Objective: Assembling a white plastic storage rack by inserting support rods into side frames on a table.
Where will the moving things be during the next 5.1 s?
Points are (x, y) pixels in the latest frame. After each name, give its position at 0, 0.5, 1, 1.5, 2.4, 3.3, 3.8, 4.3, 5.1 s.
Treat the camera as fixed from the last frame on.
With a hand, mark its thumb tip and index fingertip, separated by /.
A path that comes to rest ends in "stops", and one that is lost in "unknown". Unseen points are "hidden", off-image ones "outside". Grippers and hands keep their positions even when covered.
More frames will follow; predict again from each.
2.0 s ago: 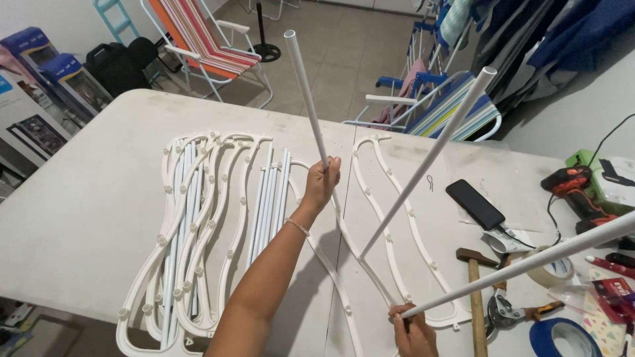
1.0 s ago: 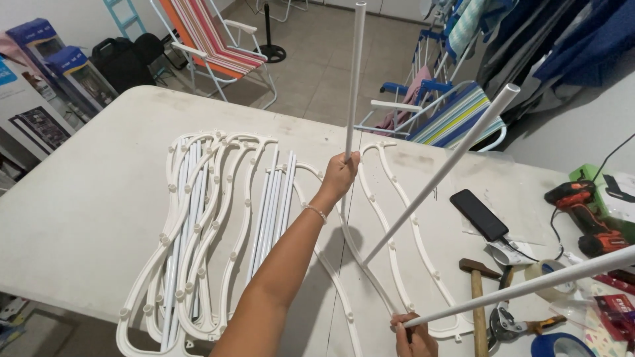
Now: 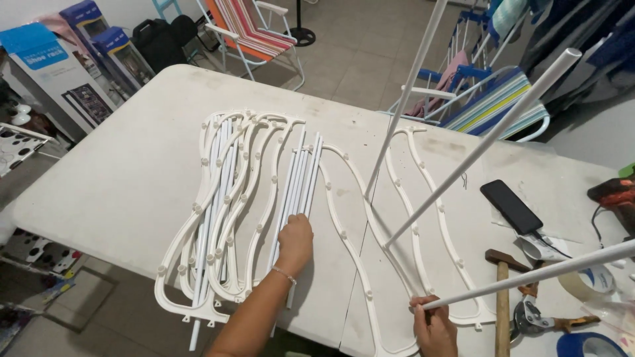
white support rod: (306, 203) (306, 124) (284, 73) (305, 88) (303, 129) (376, 135) (395, 132) stops
white support rod: hidden (319, 224) (319, 224) (319, 224) (319, 224) (319, 224) (319, 224) (321, 195) (305, 105)
left hand: (304, 237)/(302, 227) (310, 183)/(316, 185) (333, 113)/(333, 134) (341, 118)/(342, 134) (356, 200)/(345, 221) (373, 197)/(357, 214) (365, 217)/(349, 204) (317, 216)/(316, 223) (324, 166)/(326, 166)

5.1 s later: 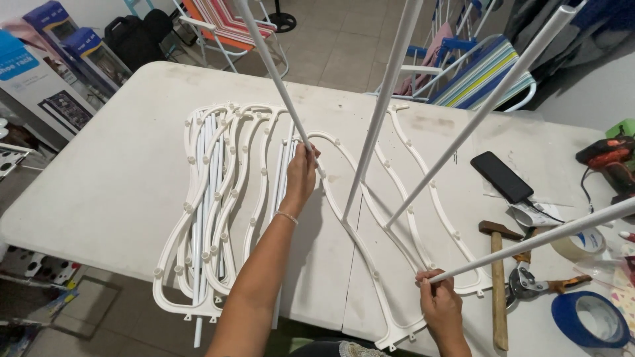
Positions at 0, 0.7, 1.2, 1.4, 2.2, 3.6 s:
white support rod: (281, 87) (326, 118) (326, 83) (328, 87) (339, 71) (339, 71)
white support rod: hidden hidden hidden hidden (285, 221) (393, 177)
left hand: (313, 151)/(315, 151) (324, 164)/(327, 161) (324, 146)/(325, 144) (324, 146)/(324, 145) (287, 235)/(285, 242) (385, 264)/(394, 261)

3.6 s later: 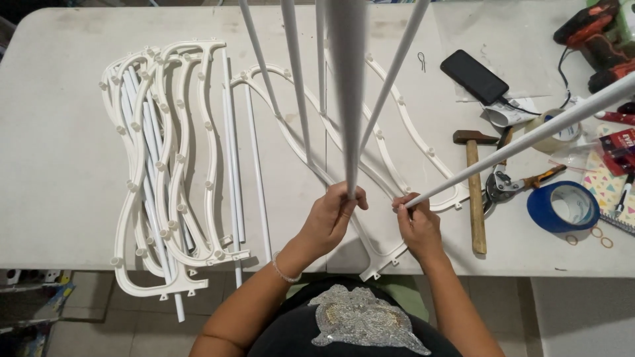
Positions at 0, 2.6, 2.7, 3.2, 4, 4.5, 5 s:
white support rod: (349, 99) (437, 131) stops
white support rod: hidden hidden hidden hidden hidden (239, 180) (237, 138)
left hand: (352, 199)/(360, 194) (225, 28)/(218, 29) (222, 27)/(214, 24) (219, 29)/(214, 30) (229, 27)/(224, 22) (237, 66)/(219, 61) (240, 157)/(251, 155)

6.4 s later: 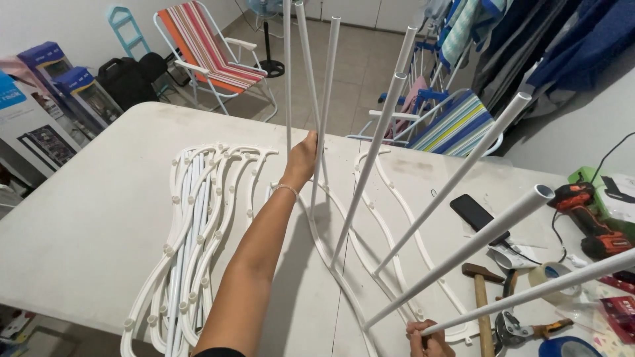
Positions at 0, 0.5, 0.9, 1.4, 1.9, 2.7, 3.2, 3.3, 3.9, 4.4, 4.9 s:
white wavy side frame with rods: (353, 270) (354, 271) (354, 272) (353, 270) (354, 269) (317, 236) (317, 236) (322, 238) (322, 238) (325, 241) (321, 229)
white support rod: (454, 260) (454, 260) (454, 260) (454, 260) (454, 260) (310, 174) (316, 175) (318, 173) (322, 162) (336, 163) (322, 158)
white support rod: (288, 87) (288, 87) (288, 87) (288, 87) (288, 87) (273, 112) (269, 113) (263, 111) (249, 117) (262, 117) (284, 107)
white support rod: (313, 89) (309, 91) (323, 82) (348, 92) (331, 100) hidden hidden hidden hidden hidden hidden
left hand: (314, 147)/(316, 149) (313, 149)/(313, 150) (319, 144)/(320, 150) (333, 148)/(330, 153) (315, 142)/(315, 136) (344, 322)/(312, 278) (315, 285)/(299, 269) (318, 288)/(302, 273) (322, 287)/(326, 288) (332, 293)/(330, 286) (328, 325)/(308, 283)
right hand: (420, 328)/(415, 330) (420, 328)/(415, 327) (416, 329)/(416, 328) (418, 328)/(415, 327) (418, 326)/(410, 322) (351, 291)/(349, 278) (353, 283)/(345, 281) (361, 285)/(350, 283) (370, 289)/(363, 286) (372, 287)/(363, 288) (348, 279)/(349, 262)

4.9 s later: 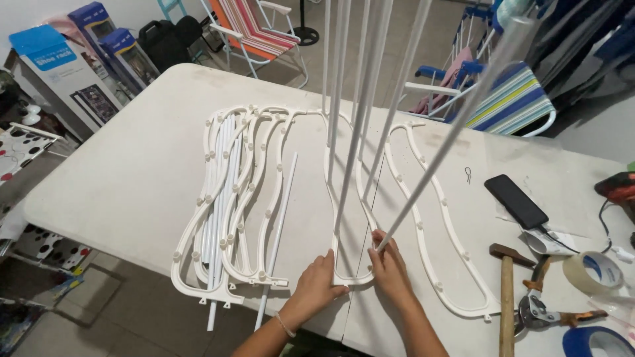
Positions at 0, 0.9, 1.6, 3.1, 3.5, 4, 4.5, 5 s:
white wavy side frame with rods: (347, 198) (353, 202) (348, 201) (335, 185) (280, 174) (143, 178) (134, 183) (146, 181)
white support rod: (359, 119) (372, 134) (368, 127) (296, 106) (218, 107) outside outside (67, 137)
left hand: (348, 290)/(331, 249) (340, 296)/(339, 277) (329, 296)/(328, 271) (313, 241)/(305, 251) (263, 231)/(253, 241) (131, 237)/(130, 246) (123, 232)/(122, 241) (136, 233)/(126, 239)
right hand: (372, 249)/(373, 233) (428, 275)/(436, 272) (423, 273)/(427, 271) (359, 253)/(360, 239) (309, 237)/(308, 229) (178, 227)/(186, 223) (173, 241)/(177, 222) (246, 284)/(243, 265)

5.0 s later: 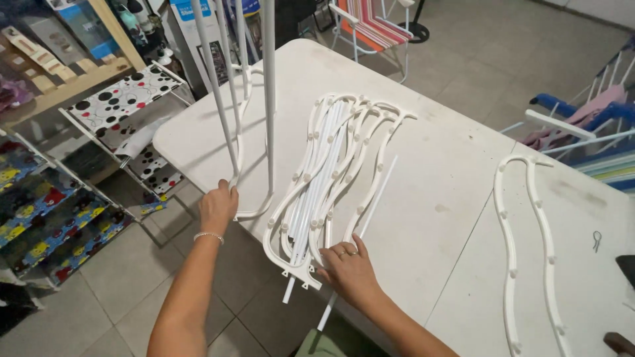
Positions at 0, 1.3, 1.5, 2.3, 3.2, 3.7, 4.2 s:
white support rod: (217, 89) (199, 99) stops
white wavy side frame: (529, 258) (529, 258) (529, 258) (529, 258) (547, 261) (608, 226) (539, 226)
white wavy side frame: (359, 186) (424, 203) (424, 204) (429, 203) stops
white wavy side frame: (322, 188) (361, 204) (383, 206) stops
bunch of white rods: (317, 171) (317, 171) (317, 171) (328, 165) (335, 158) (363, 140) (359, 142)
left hand: (234, 189)/(224, 190) (332, 232)/(326, 230) (348, 234)/(343, 237) (321, 199)/(317, 194) (319, 202)/(320, 201) (335, 221)/(331, 210) (329, 224)/(327, 219)
right hand: (321, 272)/(323, 253) (423, 294)/(422, 281) (429, 294)/(426, 280) (437, 296)/(436, 279) (508, 309)/(522, 310) (611, 329)/(590, 324) (555, 314)/(529, 307)

